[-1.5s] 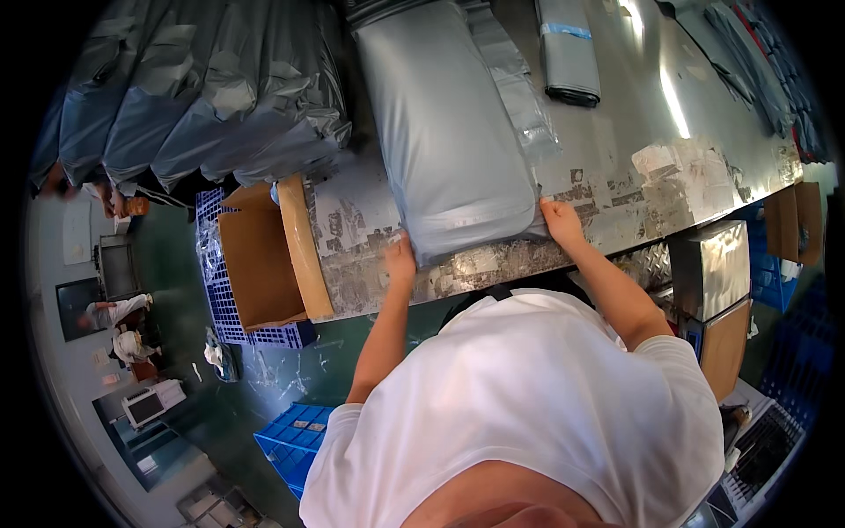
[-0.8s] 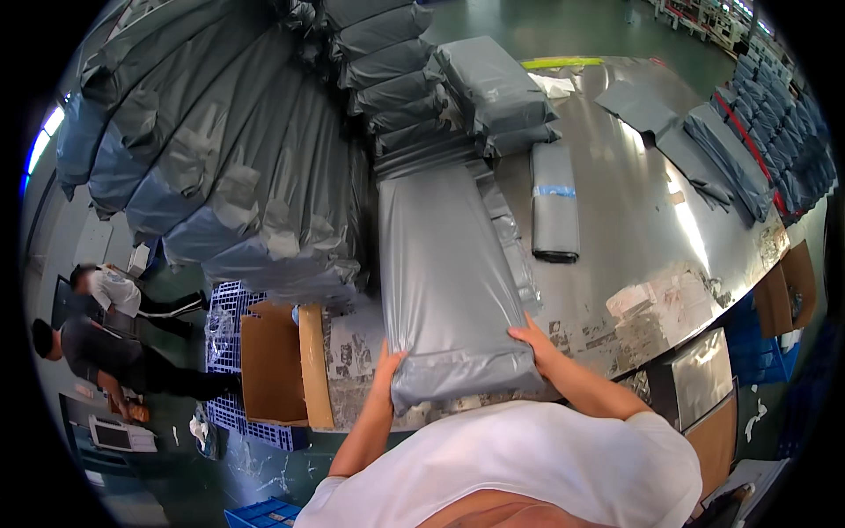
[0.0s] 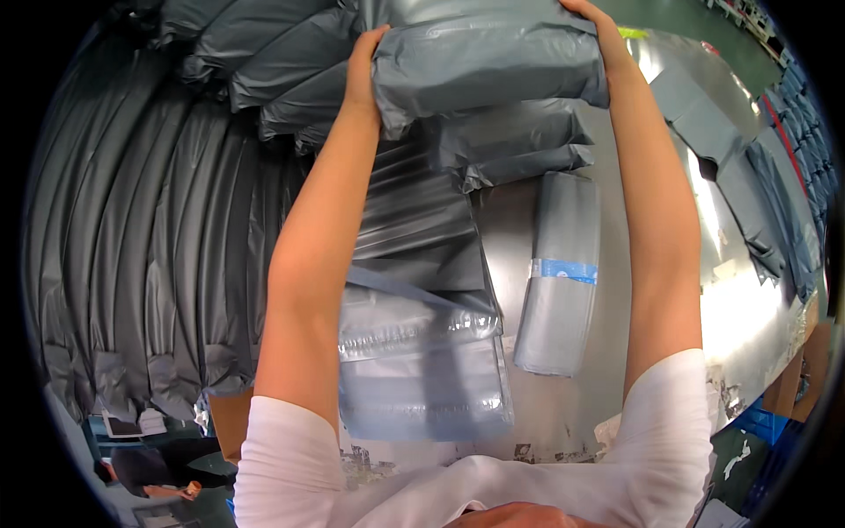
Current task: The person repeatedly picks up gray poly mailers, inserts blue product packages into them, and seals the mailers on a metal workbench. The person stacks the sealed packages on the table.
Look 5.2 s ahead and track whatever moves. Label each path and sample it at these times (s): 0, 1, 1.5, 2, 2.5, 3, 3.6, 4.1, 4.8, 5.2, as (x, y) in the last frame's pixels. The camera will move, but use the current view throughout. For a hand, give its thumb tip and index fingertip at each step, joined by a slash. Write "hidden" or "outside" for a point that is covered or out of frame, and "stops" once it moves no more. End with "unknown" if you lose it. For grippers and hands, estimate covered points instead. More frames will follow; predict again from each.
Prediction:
filled gray poly mailer: (488, 46) (469, 124) stops
bundle of gray poly mailers: (560, 275) (560, 275) (556, 274) (564, 263) (581, 312) stops
blue plastic band: (564, 271) (564, 271) (564, 271) (566, 256) (578, 315) stops
thin stack of flat gray mailers: (416, 277) (402, 307) (408, 314) (408, 314) (412, 325) (403, 307) (381, 286) (398, 327) (387, 342) (386, 332)
left hand: (383, 32)/(417, 32) (386, 369)/(392, 353) (412, 426)/(410, 406) (411, 427)/(412, 407) (410, 413)/(407, 404) (336, 372)/(335, 362) (317, 339)/(319, 329) (398, 418)/(398, 412) (427, 439)/(420, 416) (393, 397)/(376, 374)
right hand: (570, 4)/(551, 13) (462, 364)/(449, 351) (543, 342)/(581, 319) (567, 302)/(588, 294) (579, 345)/(588, 329) (476, 335)/(470, 327) (431, 333)/(429, 326) (454, 427)/(449, 416) (401, 427)/(399, 409) (430, 409)/(422, 381)

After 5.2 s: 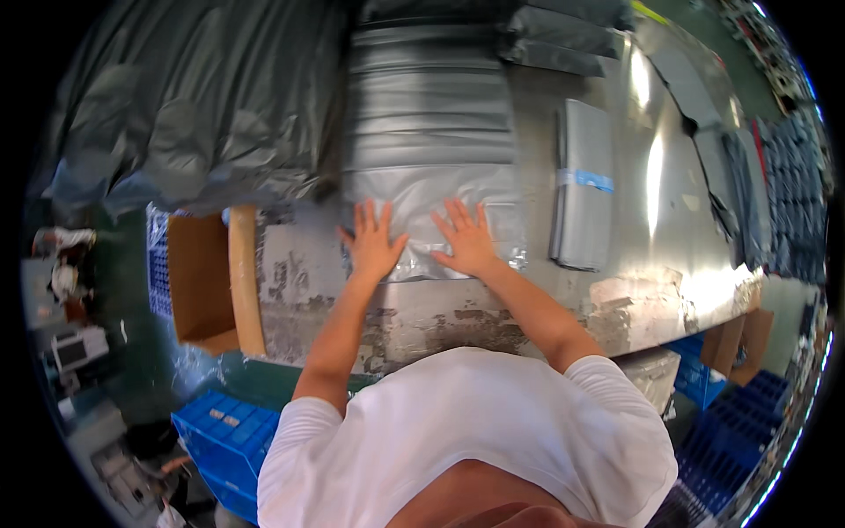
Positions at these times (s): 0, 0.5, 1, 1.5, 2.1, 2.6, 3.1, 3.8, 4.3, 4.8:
bundle of gray poly mailers: (584, 185) (581, 185) (560, 214) (466, 261) (461, 268) (465, 276) (465, 273) (466, 265) (472, 266) (433, 335)
blue plastic band: (586, 180) (578, 180) (570, 185) (464, 256) (470, 258) (470, 265) (468, 258) (451, 247) (491, 219) (673, 431)
left hand: (400, 235)/(388, 207) (412, 265)/(413, 239) (415, 258)/(415, 232) (396, 268)/(398, 247) (463, 274)/(459, 264) (470, 294)/(457, 280) (470, 277)/(464, 279) (472, 297)/(475, 276) (479, 318)/(484, 292) (446, 331)/(413, 296)
right hand: (440, 248)/(438, 215) (579, 191)/(594, 184) (592, 180)/(593, 192) (503, 271)/(510, 265) (469, 275)/(472, 287) (488, 259)/(489, 269) (484, 270)/(477, 264) (487, 278)/(491, 276) (533, 244)/(533, 252) unknown

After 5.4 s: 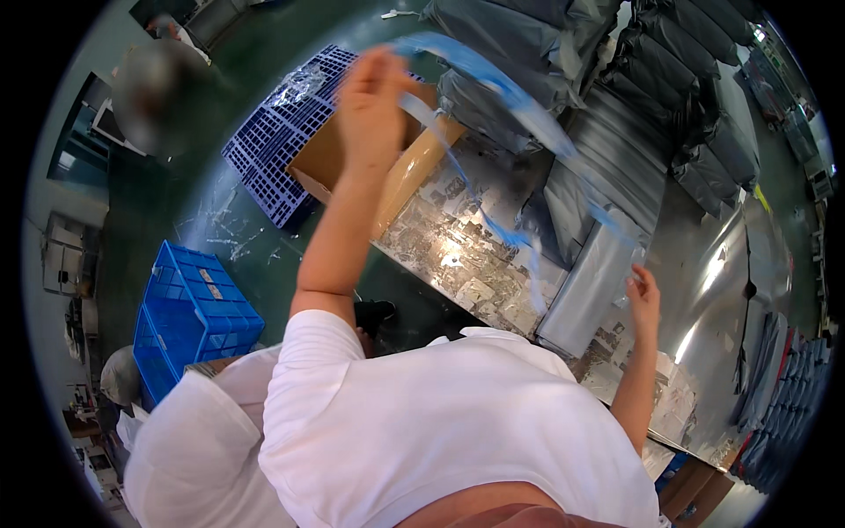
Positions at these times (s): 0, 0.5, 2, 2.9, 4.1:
bundle of gray poly mailers: (591, 284) (589, 279) (561, 266) (559, 262) (585, 269)
left hand: (397, 62)/(399, 57) (463, 204)/(469, 198) (525, 242)/(525, 242) (529, 243)/(517, 238) (572, 268)/(565, 259)
right hand: (631, 280)/(636, 266) (577, 313)/(604, 310) (578, 314)/(595, 308) (571, 308)/(580, 301) (574, 282)/(581, 278)

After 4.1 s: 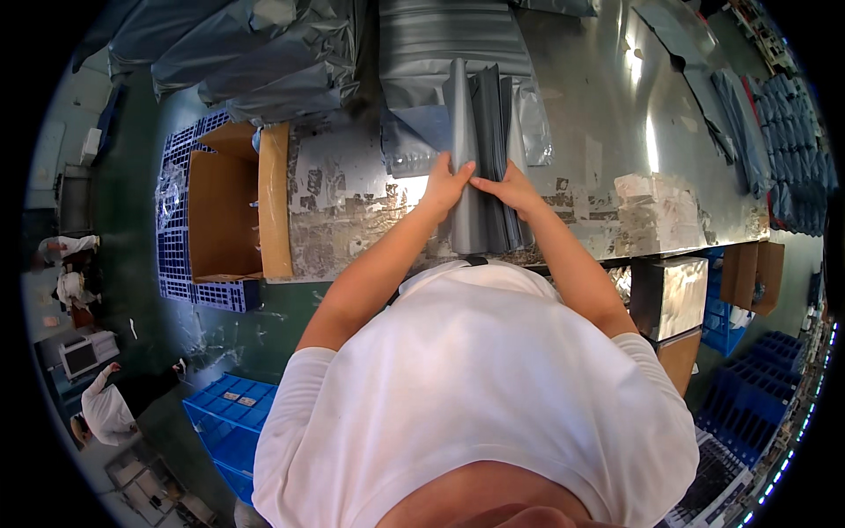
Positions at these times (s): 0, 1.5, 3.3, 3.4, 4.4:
bundle of gray poly mailers: (485, 156) (411, 174) outside outside (480, 51)
left hand: (469, 165)/(460, 160) (319, 188)/(310, 184) unknown
right hand: (480, 178)/(488, 166) (495, 203)/(494, 172) (531, 145)/(529, 145) (534, 149)/(531, 149) (517, 147)/(520, 153)

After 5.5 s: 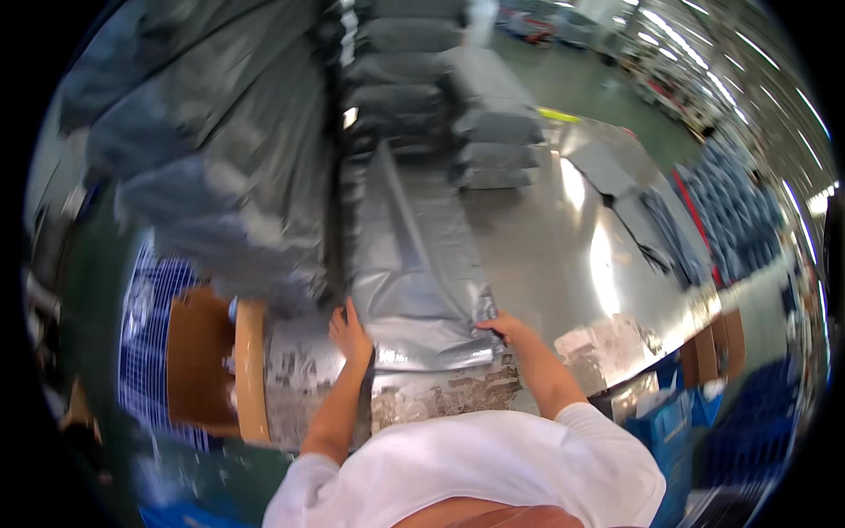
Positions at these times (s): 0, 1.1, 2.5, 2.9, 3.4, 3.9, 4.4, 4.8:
bundle of gray poly mailers: (416, 264) (403, 239) (409, 289) (400, 265) stops
blue Manhua product package: (664, 442) (664, 442) (664, 442) (664, 442) (666, 441) (622, 338) (571, 265) (576, 205)
left hand: (362, 327)/(356, 301) (396, 238)/(411, 223) (386, 275)/(378, 253) (398, 292)/(396, 267) (416, 345)/(419, 320) (419, 345)/(421, 321) (412, 354)/(414, 329) (408, 350)/(410, 324)
right hand: (476, 324)/(478, 317) (416, 304)/(430, 299) (432, 208)/(440, 191) (419, 290)/(422, 264) (640, 393)/(643, 390) (634, 215)/(631, 209) (559, 307)/(570, 273) (533, 245)/(542, 227)

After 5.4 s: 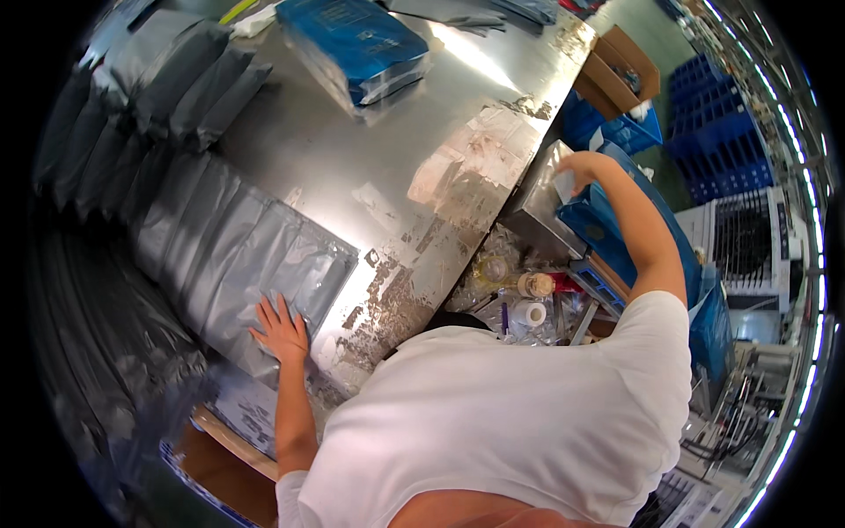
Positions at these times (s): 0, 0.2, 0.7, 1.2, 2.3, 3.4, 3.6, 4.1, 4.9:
blue Manhua product package: (634, 231) (607, 246) (199, 462) (214, 307) (281, 357) (366, 363) (366, 363) (357, 371) (356, 354)
single gray poly mailer: hidden hidden (222, 280) (233, 340) (233, 340) (218, 282) (219, 267) (202, 268) (224, 263)
left hand: (297, 316)/(278, 296) (300, 321)/(284, 301) (303, 310)/(289, 289) (277, 346)/(275, 335) (314, 427)/(331, 416) (271, 380)/(262, 370) (268, 368)/(264, 356) (232, 349)/(231, 348) (255, 358)/(236, 353)
right hand: (573, 192)/(563, 173) (566, 181)/(572, 179) (199, 284)/(199, 269) (302, 206)/(302, 212) (387, 319)/(387, 319) (326, 267)/(317, 259) (318, 261)/(319, 253) (289, 239)/(285, 232) (344, 277)/(347, 270)

